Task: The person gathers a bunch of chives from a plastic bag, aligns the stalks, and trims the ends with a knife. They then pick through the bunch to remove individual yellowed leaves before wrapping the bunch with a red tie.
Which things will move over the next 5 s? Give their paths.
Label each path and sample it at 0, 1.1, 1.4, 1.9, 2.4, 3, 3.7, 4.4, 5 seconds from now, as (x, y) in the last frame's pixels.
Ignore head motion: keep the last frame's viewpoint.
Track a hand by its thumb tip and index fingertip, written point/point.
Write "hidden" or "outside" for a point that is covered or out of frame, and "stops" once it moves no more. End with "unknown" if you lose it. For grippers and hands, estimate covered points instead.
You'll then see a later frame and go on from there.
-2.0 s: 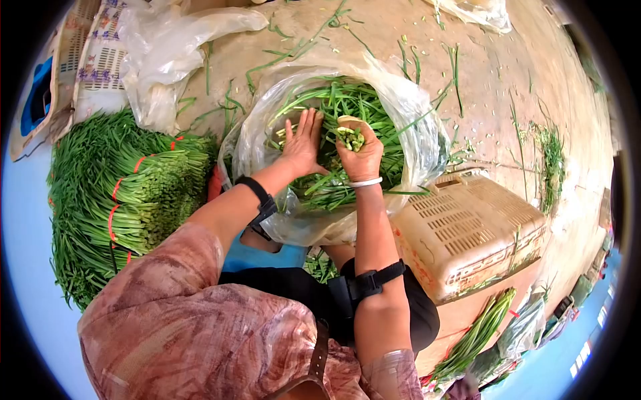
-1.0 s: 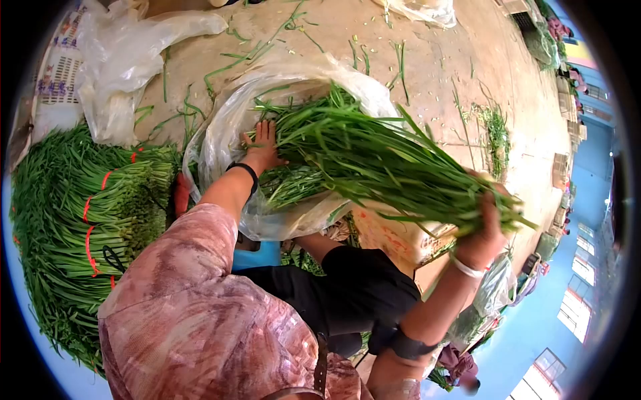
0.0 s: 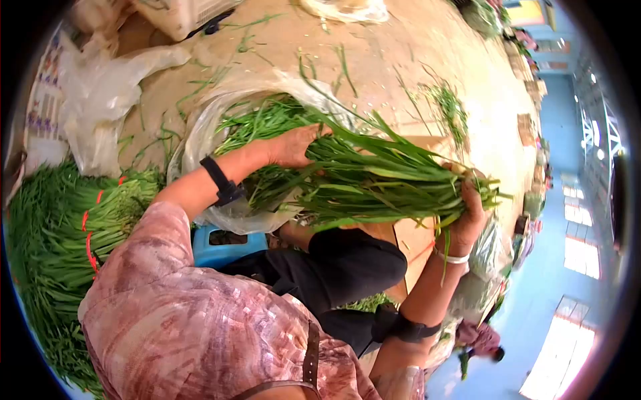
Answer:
bunch of green chives: (386, 180) (451, 311) (400, 326) (378, 334) (371, 333) (382, 341) (383, 349) (377, 343) (372, 330)
left hand: (316, 160)/(335, 127) (495, 309)/(471, 313) (431, 313)/(410, 345) (386, 353)/(360, 350) (350, 350)/(344, 341) (367, 349)/(362, 338) (376, 356)/(367, 347) (370, 349)/(361, 342) (360, 337)/(353, 327)
right hand: (469, 181)/(465, 164) (522, 299)/(522, 285) (461, 315)/(460, 307) (417, 325)/(416, 322) (396, 341)/(392, 336) (376, 356)/(369, 350) (359, 355)/(358, 355) (365, 357)/(366, 356) (366, 368)/(367, 369)

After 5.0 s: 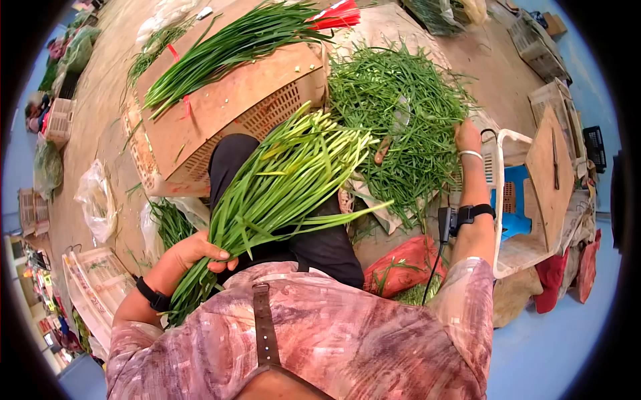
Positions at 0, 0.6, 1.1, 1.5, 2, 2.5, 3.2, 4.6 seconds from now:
left hand: (226, 255)/(243, 238) (237, 254)/(256, 235) (231, 251)/(252, 236) (229, 242)/(252, 229) (234, 247)/(257, 228) (237, 245)/(254, 225) (233, 243)/(250, 228) (232, 247)/(245, 235)
right hand: (447, 118)/(450, 116) (324, 143)/(322, 134) (445, 91)/(439, 93) (344, 146)/(341, 137) (356, 147)/(373, 122) (400, 132)/(394, 125) (405, 122)/(403, 121) (352, 126)/(339, 107)

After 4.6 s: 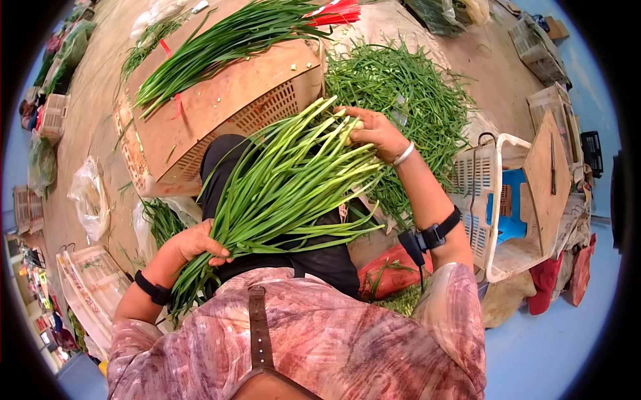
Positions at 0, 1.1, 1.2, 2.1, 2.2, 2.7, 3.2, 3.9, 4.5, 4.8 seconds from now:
bunch of green chives: (270, 195) (279, 194) (279, 194) (277, 197) (277, 196) (272, 191) (260, 187) (256, 182) stops
left hand: (225, 253)/(238, 241) (221, 247)/(230, 234) (221, 246)/(230, 234) (219, 246)/(228, 236) (219, 245)/(228, 235) (222, 246)/(234, 228) (217, 245)/(230, 225) (218, 236)/(232, 219) stops
right hand: (350, 129)/(337, 108) (365, 160)/(356, 152) (363, 164)/(353, 156) (467, 107)/(456, 104) (422, 136)/(438, 133) (365, 116)/(362, 114) (359, 138)/(356, 133) (378, 160)/(371, 150) (427, 137)/(433, 129) (348, 164)/(346, 158)

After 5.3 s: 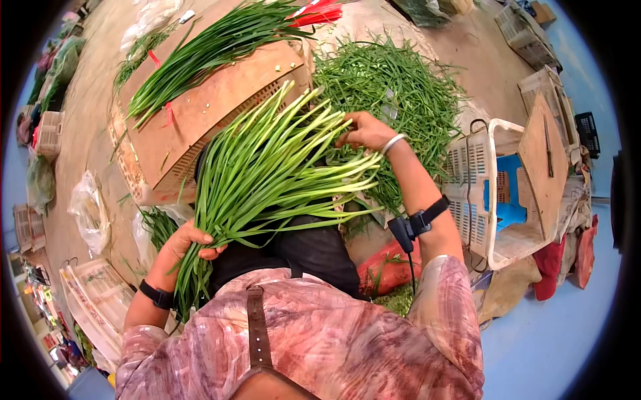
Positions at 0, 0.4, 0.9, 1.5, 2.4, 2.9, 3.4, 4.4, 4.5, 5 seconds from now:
bunch of green chives: (252, 180) (250, 181) (250, 183) (249, 184) (241, 180) (241, 182) (244, 186) (233, 193) (229, 194) (223, 198)
left hand: (209, 238)/(229, 220) (208, 239)/(226, 223) (212, 242)/(228, 229) (212, 245)/(230, 227) (199, 241)/(216, 222) (205, 240)/(219, 228) (205, 239)/(220, 227) (208, 250)/(226, 229) (207, 249)/(224, 228) (206, 243)/(224, 238)
right hand: (341, 137)/(334, 127) (379, 105)/(379, 104) (335, 116)/(337, 117) (315, 88)/(317, 92) (367, 140)/(364, 136) (406, 139)/(402, 138) (347, 191)/(340, 189) (356, 138)/(363, 121) (347, 131)/(353, 109) (270, 247)/(260, 230)

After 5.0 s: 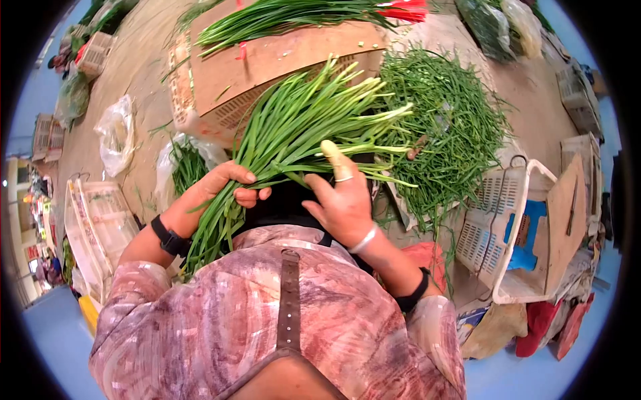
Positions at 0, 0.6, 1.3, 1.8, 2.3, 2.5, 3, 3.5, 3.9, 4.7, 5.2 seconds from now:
bunch of green chives: (285, 135) (298, 136) (305, 121) (339, 116) (306, 137) (305, 137) (309, 139) (308, 138) (311, 139) (315, 139) (307, 138)
left hand: (253, 173)/(270, 176) (252, 178)/(275, 168) (269, 160)/(285, 140) (246, 103)/(301, 69) (231, 142)/(268, 108) (231, 138)/(259, 100) (237, 147)/(267, 118) (238, 148)/(267, 115) (240, 148)/(272, 119) (240, 145)/(276, 119) (236, 151)/(272, 114)
right hand: (314, 199)/(313, 177) (437, 205)/(427, 190) (375, 163)/(368, 161) (422, 146)/(413, 133) (405, 156)/(409, 140) (379, 147)/(380, 140) (444, 143)/(455, 138) (376, 135)/(378, 130) (425, 124)/(426, 119) (433, 105)/(430, 101) (373, 165)/(371, 152)

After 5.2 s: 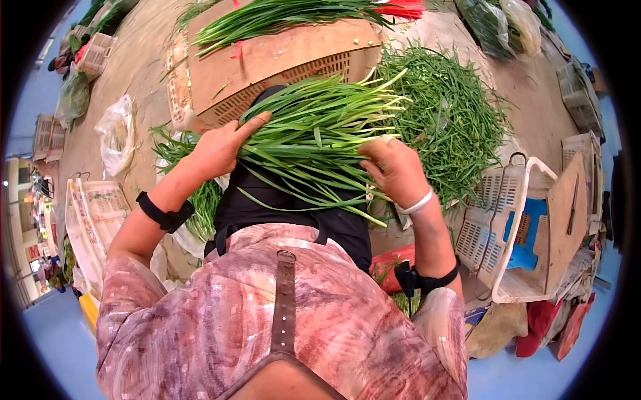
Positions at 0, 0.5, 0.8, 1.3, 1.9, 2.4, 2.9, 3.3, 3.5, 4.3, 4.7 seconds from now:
bunch of green chives: (301, 135) (297, 127) (302, 125) (301, 124) (306, 127) (310, 127) (302, 154) (299, 153) (292, 162) (287, 158) (284, 160)
left hand: (231, 148)/(265, 112) (231, 136)/(251, 97) (231, 140)/(253, 98) (227, 137)/(255, 96) (230, 139)/(254, 96) (234, 137)/(261, 106) (231, 151)/(257, 129) (231, 150)/(257, 129) (228, 156)/(244, 127) (225, 160)/(244, 131) (223, 159)/(218, 127)
right hand: (366, 161)/(364, 148) (372, 152)/(370, 144) (401, 165)/(404, 155) (369, 175)/(367, 168) (404, 161)/(403, 151) (419, 128)/(433, 108) (382, 181)/(382, 168) (374, 136)/(374, 126) (378, 160)/(375, 155) (363, 81)/(362, 79) (324, 68)/(321, 66)

